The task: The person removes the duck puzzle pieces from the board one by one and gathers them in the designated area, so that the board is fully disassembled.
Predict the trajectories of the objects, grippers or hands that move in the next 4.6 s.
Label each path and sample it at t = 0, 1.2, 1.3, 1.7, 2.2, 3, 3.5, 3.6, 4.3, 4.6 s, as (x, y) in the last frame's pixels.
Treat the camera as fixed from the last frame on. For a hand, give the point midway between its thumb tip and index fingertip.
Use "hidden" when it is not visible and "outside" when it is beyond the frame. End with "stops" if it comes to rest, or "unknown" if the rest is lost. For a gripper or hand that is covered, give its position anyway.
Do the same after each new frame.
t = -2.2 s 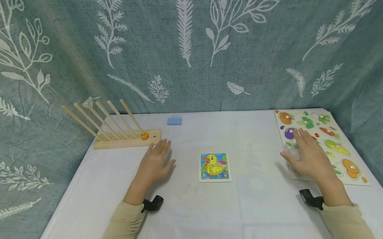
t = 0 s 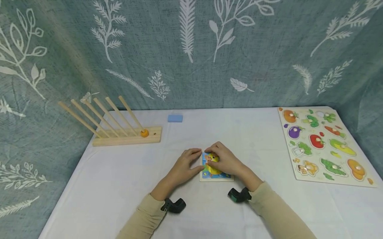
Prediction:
blue corner puzzle piece with orange beak: (206, 157) (209, 153) (212, 152) (228, 142) (239, 136) stops
right hand: (198, 156) (202, 148) (205, 146) (221, 137) (232, 132) (231, 130) (226, 132) (224, 134) (205, 154) (204, 157)

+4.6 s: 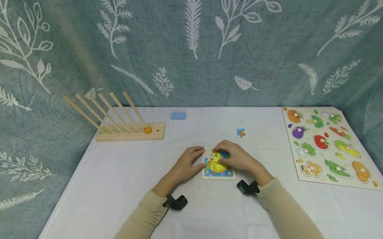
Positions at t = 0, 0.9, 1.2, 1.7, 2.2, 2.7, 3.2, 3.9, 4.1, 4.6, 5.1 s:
puzzle piece with yellow duck head: (217, 155) (217, 155) (217, 155) (217, 154) (217, 154) (217, 154) (217, 154) (220, 147) (229, 142) (251, 134) (253, 132)
left hand: (198, 156) (198, 155) (198, 156) (198, 155) (199, 156) (203, 162) (206, 168) stops
right hand: (206, 155) (206, 156) (206, 156) (207, 151) (207, 151) (207, 151) (208, 151) (212, 142) (220, 137) (243, 129) (244, 128)

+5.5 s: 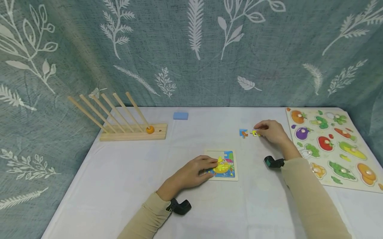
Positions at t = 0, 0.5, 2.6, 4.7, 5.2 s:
blue and green corner puzzle piece: (229, 155) (229, 155) (228, 155) (231, 150) (260, 134)
right hand: (246, 129) (242, 128) (217, 157) (222, 147) (250, 133)

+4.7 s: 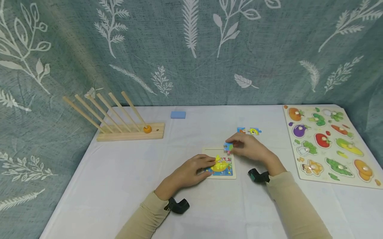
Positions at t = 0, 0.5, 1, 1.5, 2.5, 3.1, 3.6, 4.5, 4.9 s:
blue and green corner puzzle piece: (228, 148) (257, 132) (269, 131) stops
right hand: (220, 146) (248, 131) (259, 130) (258, 129) (212, 150) (201, 161) (200, 162) (202, 158) (202, 157)

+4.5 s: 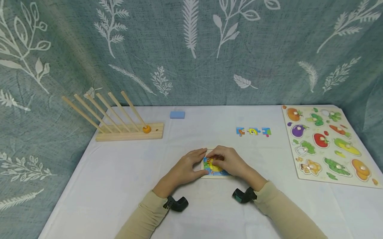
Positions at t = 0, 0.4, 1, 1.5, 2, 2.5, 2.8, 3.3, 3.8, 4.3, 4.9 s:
blue and yellow edge puzzle piece with duck chest: (208, 161) (208, 161) (208, 161) (208, 161) (211, 154) (230, 145) (241, 141) stops
right hand: (201, 158) (202, 157) (202, 157) (202, 157) (206, 151) (223, 142) (233, 138) (233, 137) (233, 136) (233, 135) (216, 145)

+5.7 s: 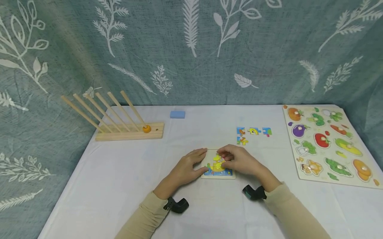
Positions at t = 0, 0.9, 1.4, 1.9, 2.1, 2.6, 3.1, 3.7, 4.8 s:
yellow puzzle piece with duck body: (218, 162) (218, 162) (218, 161) (218, 160) (218, 159) (236, 146) (254, 143) stops
right hand: (211, 158) (209, 160) (210, 156) (210, 155) (210, 153) (229, 140) (247, 136) stops

